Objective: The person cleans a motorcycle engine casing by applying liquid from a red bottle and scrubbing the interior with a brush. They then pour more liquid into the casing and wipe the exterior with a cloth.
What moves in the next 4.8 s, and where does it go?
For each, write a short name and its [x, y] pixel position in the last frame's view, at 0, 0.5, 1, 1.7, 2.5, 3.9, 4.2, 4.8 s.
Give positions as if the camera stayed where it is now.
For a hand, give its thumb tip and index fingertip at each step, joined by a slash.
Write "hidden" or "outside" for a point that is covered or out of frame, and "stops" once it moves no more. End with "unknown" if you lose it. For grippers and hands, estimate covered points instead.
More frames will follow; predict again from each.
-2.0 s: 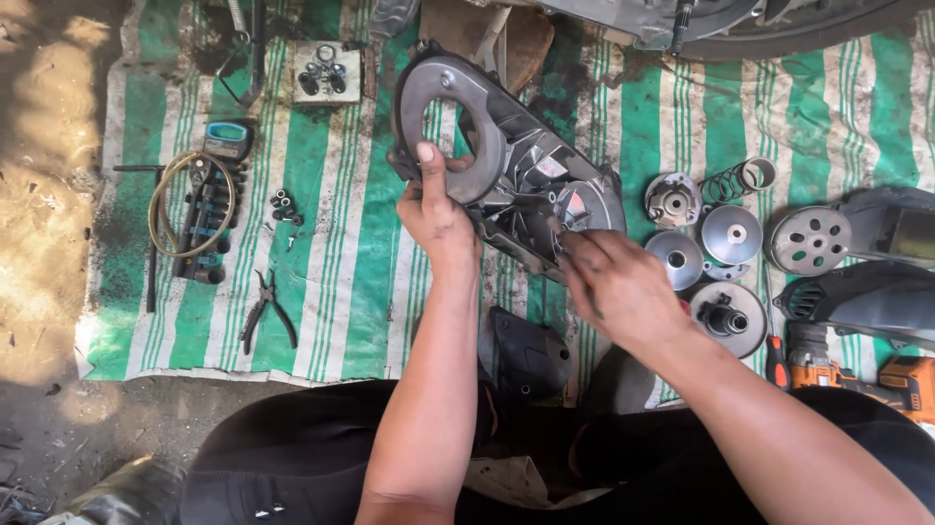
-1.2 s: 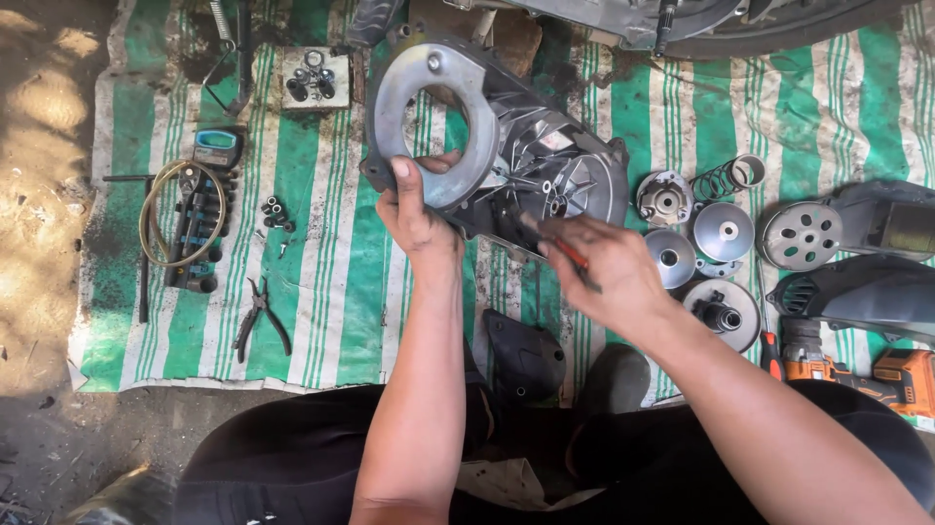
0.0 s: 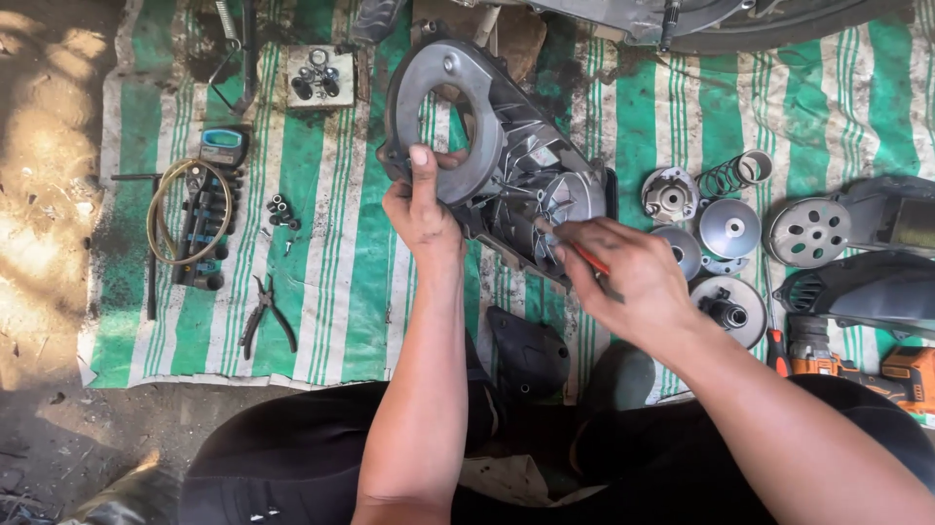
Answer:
grey metal engine casing cover: [497, 155] [485, 151] [488, 149] [496, 146] [473, 146] [481, 154] [497, 150] [504, 163]
small brush with orange-red handle: [573, 248] [567, 252] [552, 251] [556, 255] [527, 248] [554, 246] [555, 247] [591, 261]
left hand: [416, 148]/[451, 167] [388, 141]/[431, 160] [405, 151]/[446, 168] [405, 178]/[429, 172] [400, 149]/[438, 166] [398, 138]/[437, 162] [420, 164]/[449, 176] [408, 189]/[433, 176]
right hand: [565, 247]/[557, 246] [559, 251]/[551, 247] [548, 255]/[543, 246] [546, 254]/[541, 251] [526, 260]/[519, 244] [554, 280]/[556, 257] [551, 258]/[548, 240] [584, 266]/[573, 257]

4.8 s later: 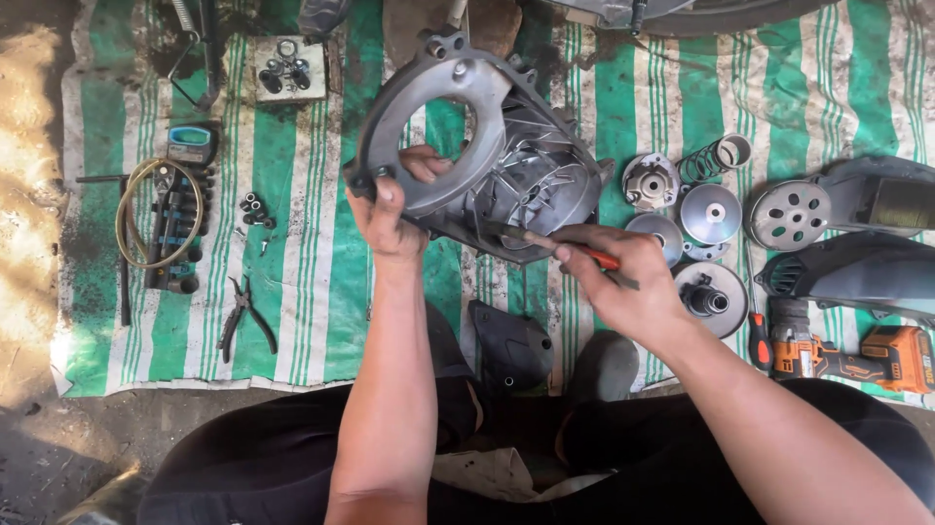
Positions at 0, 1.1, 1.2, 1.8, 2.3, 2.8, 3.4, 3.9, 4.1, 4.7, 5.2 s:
grey metal engine casing cover: [482, 153] [476, 127] [473, 121] [458, 120] [470, 115] [471, 120] [478, 156] [475, 153] [474, 145] [469, 137] [473, 136]
small brush with orange-red handle: [573, 251] [579, 230] [589, 239] [593, 241] [556, 235] [549, 256] [599, 212] [611, 205] [599, 201] [584, 196] [618, 202]
left hand: [383, 182]/[410, 168] [329, 170]/[396, 161] [327, 168]/[393, 159] [312, 171]/[376, 163] [352, 139]/[395, 146] [363, 131]/[411, 147] [363, 179]/[404, 169] [359, 181]/[398, 169] [365, 171]/[392, 156] [356, 133]/[406, 154] [364, 130]/[408, 152]
right hand: [566, 256]/[554, 247] [566, 227]/[551, 218] [585, 242]/[570, 235] [587, 239]/[576, 236] [543, 228]/[534, 223] [540, 245]/[529, 246] [592, 209]/[578, 205] [603, 203]/[592, 193] [590, 199]/[579, 190] [577, 200]/[573, 180] [604, 196]/[595, 182]

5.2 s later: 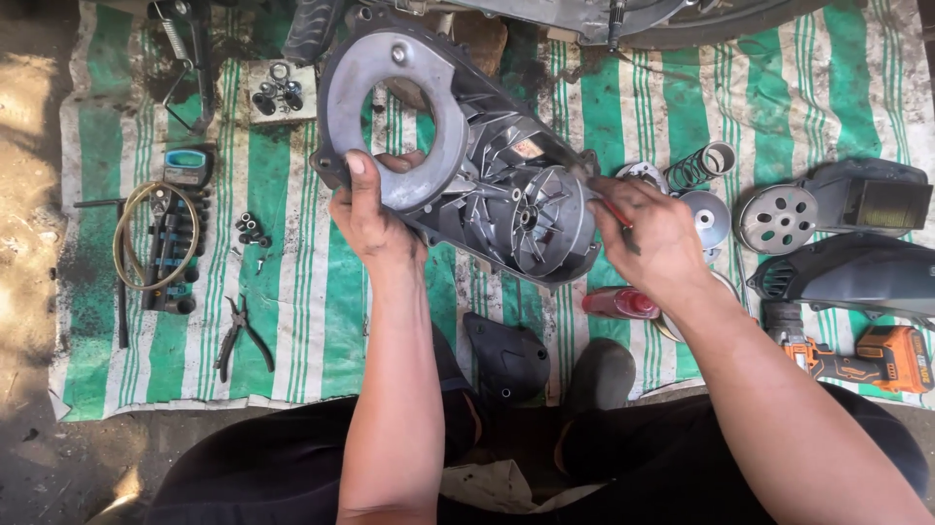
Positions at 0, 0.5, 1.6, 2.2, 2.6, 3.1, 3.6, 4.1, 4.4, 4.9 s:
grey metal engine casing cover: [462, 149] [458, 160] [458, 159] [459, 166] [459, 168] [463, 162] [459, 171] [442, 163] [405, 162] [402, 190]
small brush with orange-red handle: [609, 207] [591, 182] [575, 214] [547, 187] [533, 219] [564, 185] [518, 159] [603, 203] [595, 257] [608, 238]
left hand: [354, 148]/[399, 167] [352, 139]/[399, 163] [372, 161]/[406, 179] [388, 150]/[421, 172] [384, 153]/[419, 170] [383, 163]/[421, 176] [365, 149]/[410, 170] [325, 164]/[372, 178] [237, 184]/[302, 183] [230, 226]/[265, 228]
right hand: [594, 202]/[586, 188] [580, 206]/[576, 185] [563, 214]/[554, 205] [549, 211]/[548, 194] [520, 215]/[510, 202] [539, 187]/[543, 184] [530, 190]/[522, 170] [597, 199]/[587, 192] [601, 263]/[591, 252] [609, 241]/[596, 231]

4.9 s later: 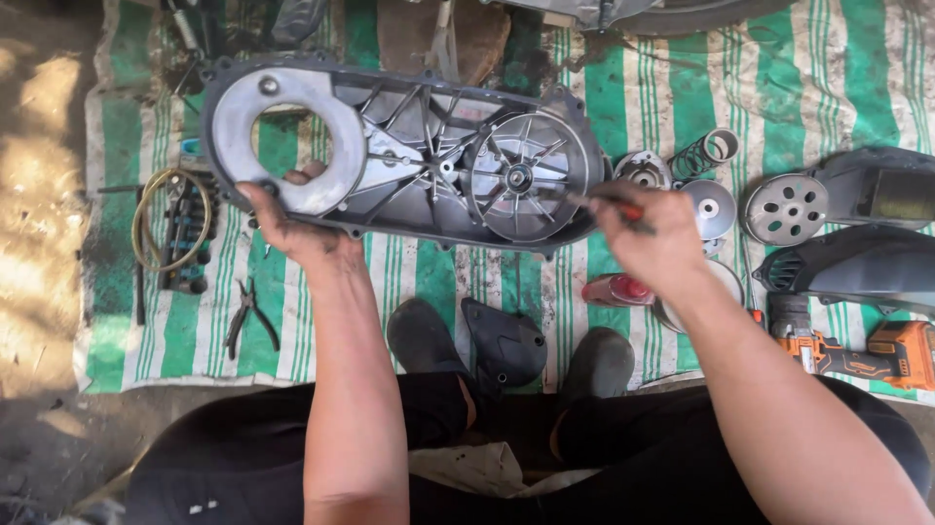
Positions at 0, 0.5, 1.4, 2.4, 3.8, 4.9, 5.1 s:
grey metal engine casing cover: [402, 155] [385, 158] [269, 119] [292, 141] [317, 175] [319, 169] [322, 164]
small brush with orange-red handle: [602, 204] [589, 222] [536, 232] [456, 220] [460, 219] [657, 281] [642, 270]
red plastic bottle: [618, 290] [618, 290] [618, 290] [618, 290] [618, 290] [607, 268] [604, 266]
left hand: [237, 182]/[271, 188] [233, 139]/[290, 146] [106, 119]/[174, 137] [125, 132]/[166, 121] [155, 155]/[189, 145] [141, 182]/[182, 169] [144, 169]/[196, 176]
right hand: [603, 207]/[591, 197] [589, 225]/[582, 215] [537, 237]/[530, 229] [459, 226]/[446, 215] [456, 221]/[448, 216] [618, 304]/[632, 251] [607, 286]/[624, 257]

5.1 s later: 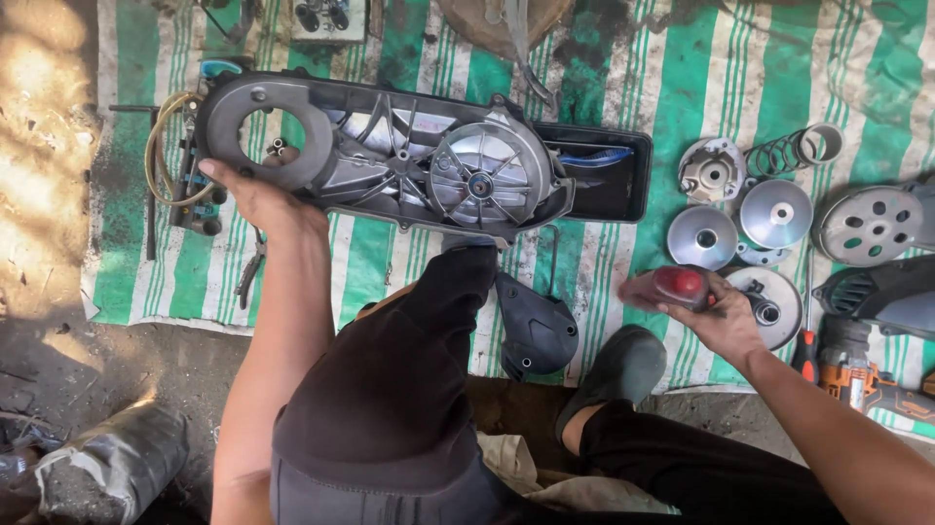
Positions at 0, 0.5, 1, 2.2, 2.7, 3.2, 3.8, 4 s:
grey metal engine casing cover: [380, 155] [360, 141] [350, 136] [363, 131] [414, 108] [545, 42] [623, 19] [631, 28]
small brush with orange-red handle: [709, 302] [669, 272] [663, 284] [584, 154] [604, 64] [715, 120] hidden hidden
red plastic bottle: [666, 289] [581, 270] [573, 283] [588, 228] [616, 182] [722, 238] [746, 210] [736, 199]
left hand: [200, 157]/[249, 160] [192, 140]/[263, 137] [192, 138]/[263, 138] [206, 133]/[281, 139] [247, 100]/[320, 109] outside outside/[589, 8] [597, 31]/[589, 30]
right hand: [665, 308]/[687, 278] [553, 224]/[583, 229] [554, 237]/[581, 245] [551, 198]/[591, 159] [563, 129]/[608, 62] [666, 159]/[709, 126] [709, 111]/[690, 132] [717, 95]/[703, 121]

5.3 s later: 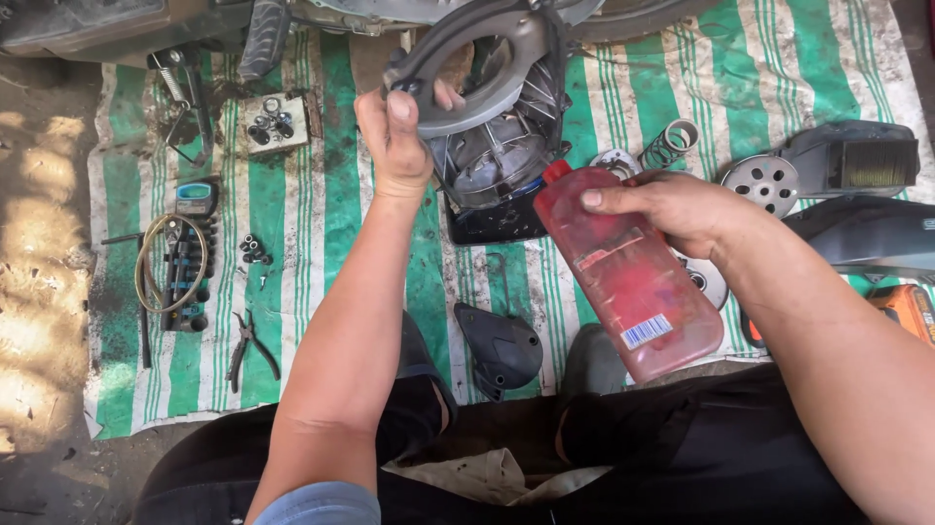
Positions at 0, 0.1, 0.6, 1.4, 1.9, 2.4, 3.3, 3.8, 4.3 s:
grey metal engine casing cover: [489, 105] [488, 103] [478, 102] [482, 102] [492, 96] [493, 91] [483, 104] [470, 106] [464, 99]
small brush with orange-red handle: [631, 181] [625, 177] [605, 183] [574, 192] hidden hidden [641, 298] hidden hidden
red plastic bottle: [628, 271] [624, 272] [582, 282] [573, 285] [581, 286] [593, 303] [578, 288] [583, 292] [593, 301]
left hand: [404, 95]/[441, 104] [394, 89]/[433, 96] [369, 71]/[415, 84] [411, 54]/[449, 86] [422, 72]/[456, 87] [436, 89]/[470, 91] [415, 49]/[453, 81] [385, 51]/[433, 82] [386, 83]/[422, 78]
right hand: [599, 199]/[595, 218] [590, 201]/[582, 215] [545, 206]/[537, 217] [540, 216]/[535, 228] [546, 214]/[541, 234] [557, 227]/[554, 251] [553, 219]/[552, 234] [548, 211]/[543, 231] [554, 217]/[543, 244]

